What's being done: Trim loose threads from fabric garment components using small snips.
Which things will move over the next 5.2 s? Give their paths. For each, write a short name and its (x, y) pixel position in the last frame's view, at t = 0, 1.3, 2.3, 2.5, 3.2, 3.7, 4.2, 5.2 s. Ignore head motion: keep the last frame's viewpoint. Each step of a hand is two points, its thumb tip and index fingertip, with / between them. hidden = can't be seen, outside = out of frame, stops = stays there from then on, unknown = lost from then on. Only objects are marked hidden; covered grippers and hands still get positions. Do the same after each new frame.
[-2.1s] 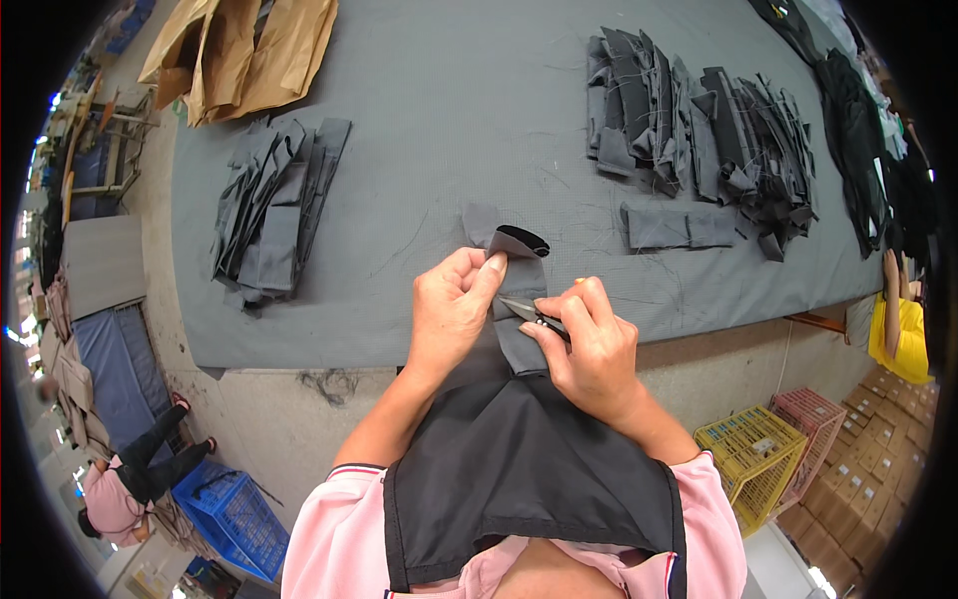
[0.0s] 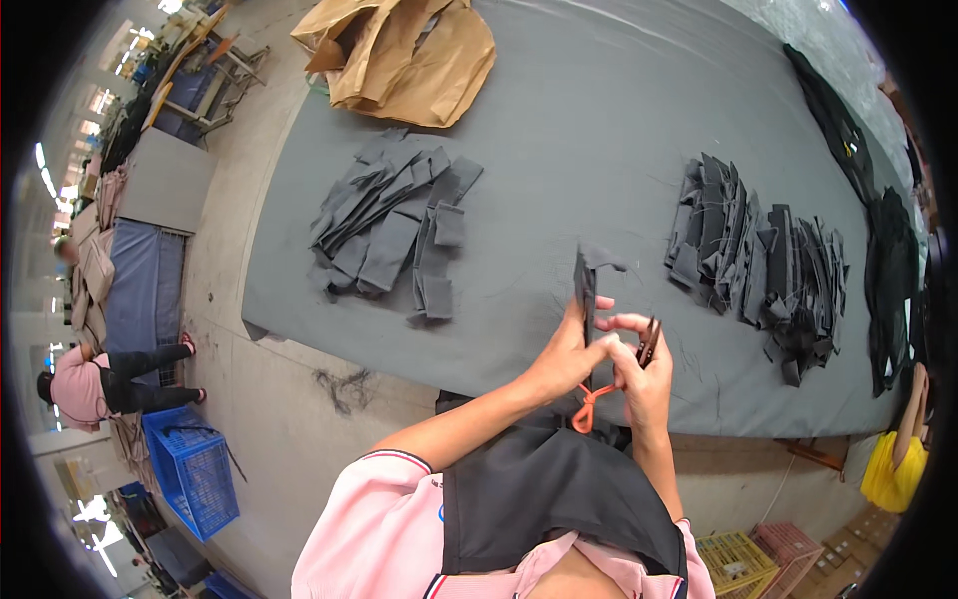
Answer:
small black thread snips: (648, 343) (634, 298) (640, 328) (634, 330) (662, 349) (641, 332) (625, 326) (629, 336)
dark grey sewn fabric strip: (588, 299) (629, 289) (603, 332) (607, 330) (596, 312) (600, 315) (605, 319) (604, 297)
left hand: (615, 334)/(599, 278) (604, 302)/(596, 279) (573, 277)/(585, 311) (582, 278)/(595, 304) (573, 281)/(581, 286) (575, 284)/(586, 279) (578, 287)/(589, 284) (553, 307)/(568, 295)
right hand: (605, 345)/(613, 321) (628, 311)/(631, 272) (615, 328)/(630, 302) (614, 329)/(632, 308) (638, 331)/(636, 335) (614, 322)/(618, 314) (598, 317)/(603, 305) (601, 326)/(612, 333)

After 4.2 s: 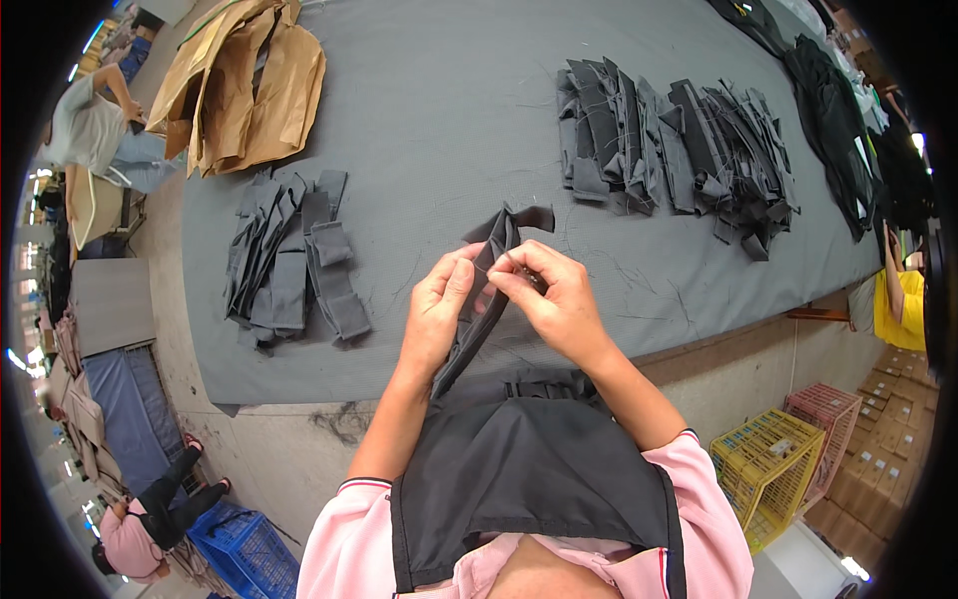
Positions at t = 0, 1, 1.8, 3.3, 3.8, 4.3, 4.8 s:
small black thread snips: (531, 277) (546, 283) (543, 256) (505, 292) (504, 304) (514, 307) (511, 311)
dark grey sewn fabric strip: (485, 288) (483, 262) (504, 278) (486, 323) stops
left hand: (464, 258)/(484, 246) (448, 288)/(469, 265) (486, 281)/(479, 260) (460, 255)/(475, 287) (462, 255)/(473, 287) (466, 256)/(474, 292) (464, 260)/(474, 297)
right hand: (498, 280)/(500, 264) (512, 285)/(527, 287) (533, 278)/(521, 245) (522, 312)/(518, 282) (522, 320)/(510, 287) (524, 318)/(520, 292) (523, 317)/(515, 296)

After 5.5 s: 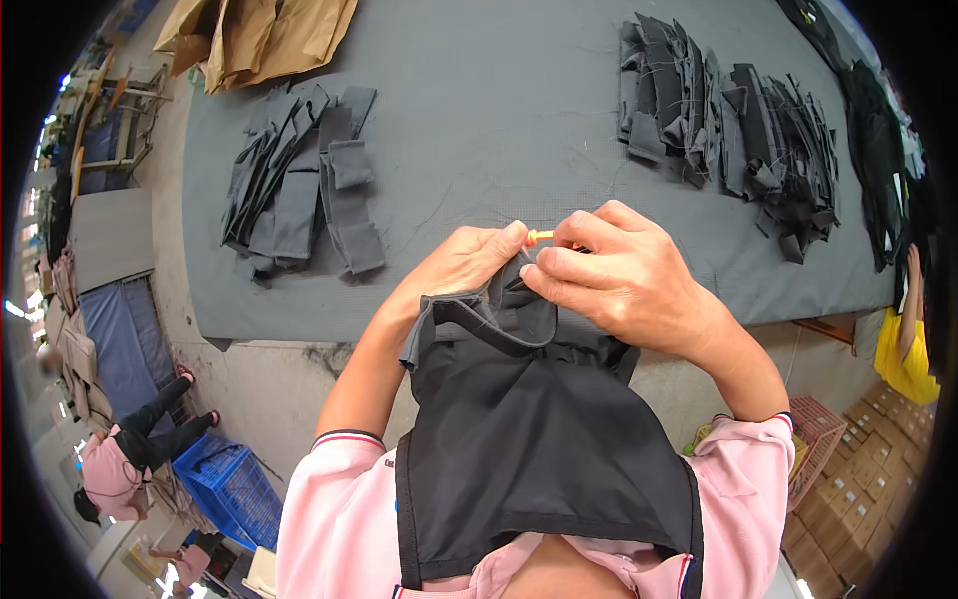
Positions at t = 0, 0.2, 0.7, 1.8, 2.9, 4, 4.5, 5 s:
small black thread snips: (539, 262) (537, 265) (534, 273) (544, 281) (596, 263) (555, 266) (581, 266) (637, 271)
dark grey sewn fabric strip: (498, 307) (496, 309) (497, 313) (496, 315) (540, 245) (514, 213) (513, 211) (551, 213)
left hand: (522, 218)/(520, 272) (524, 225)/(521, 279) (531, 230)/(535, 282) (535, 234)/(541, 282) (522, 269)/(517, 217) (525, 263)/(500, 210) (527, 261)/(503, 208) (531, 238)/(513, 196)
right hand: (566, 290)/(544, 270) (564, 292)/(550, 277) (555, 299)/(538, 282) (559, 305)/(535, 289) (578, 259)/(573, 250) (572, 285)/(571, 259) (547, 265)/(558, 240) (610, 286)/(606, 291)

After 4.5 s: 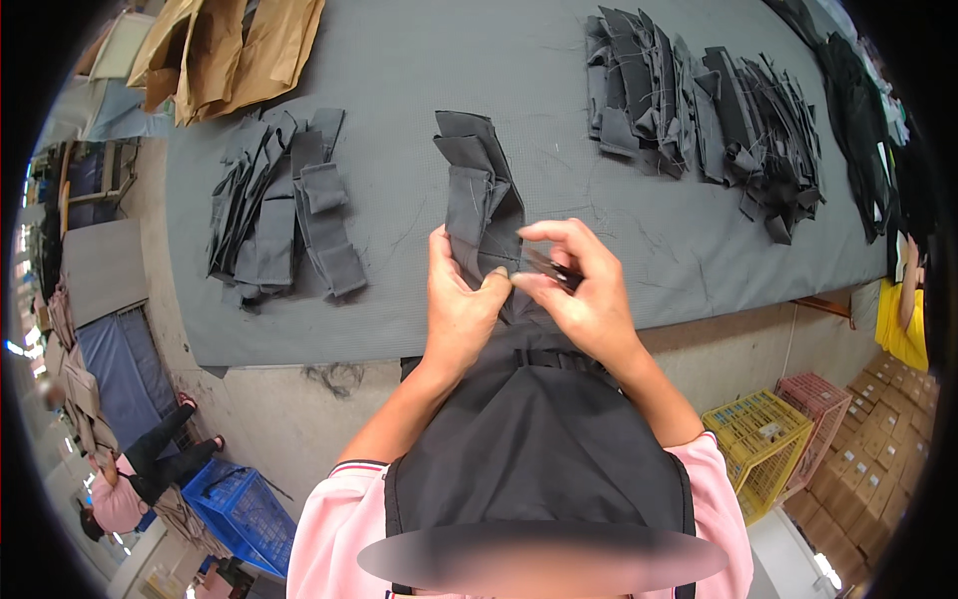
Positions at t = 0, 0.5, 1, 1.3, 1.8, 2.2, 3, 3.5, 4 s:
small black thread snips: (557, 271) (612, 271) (541, 272) (534, 278) (501, 301) (490, 300) (516, 277) (496, 265) (508, 270)
dark grey sewn fabric strip: (485, 222) (524, 219) (452, 209) (452, 206) (435, 217) (435, 215) (436, 209) (455, 213) (462, 218)
left hand: (503, 270)/(475, 219) (505, 246)/(484, 206) (465, 222)/(472, 208) (445, 216)/(478, 205) (397, 196)/(456, 189) (402, 196)/(457, 190) (395, 205)/(460, 187) (410, 220)/(470, 201) (417, 220)/(474, 201)
right hand: (523, 272)/(532, 247) (585, 290)/(583, 294) (515, 274)/(517, 256) (508, 286)/(520, 259) (503, 310)/(509, 283) (501, 313)/(504, 291) (519, 285)/(527, 264) (503, 273)/(502, 247) (504, 279)/(514, 251)

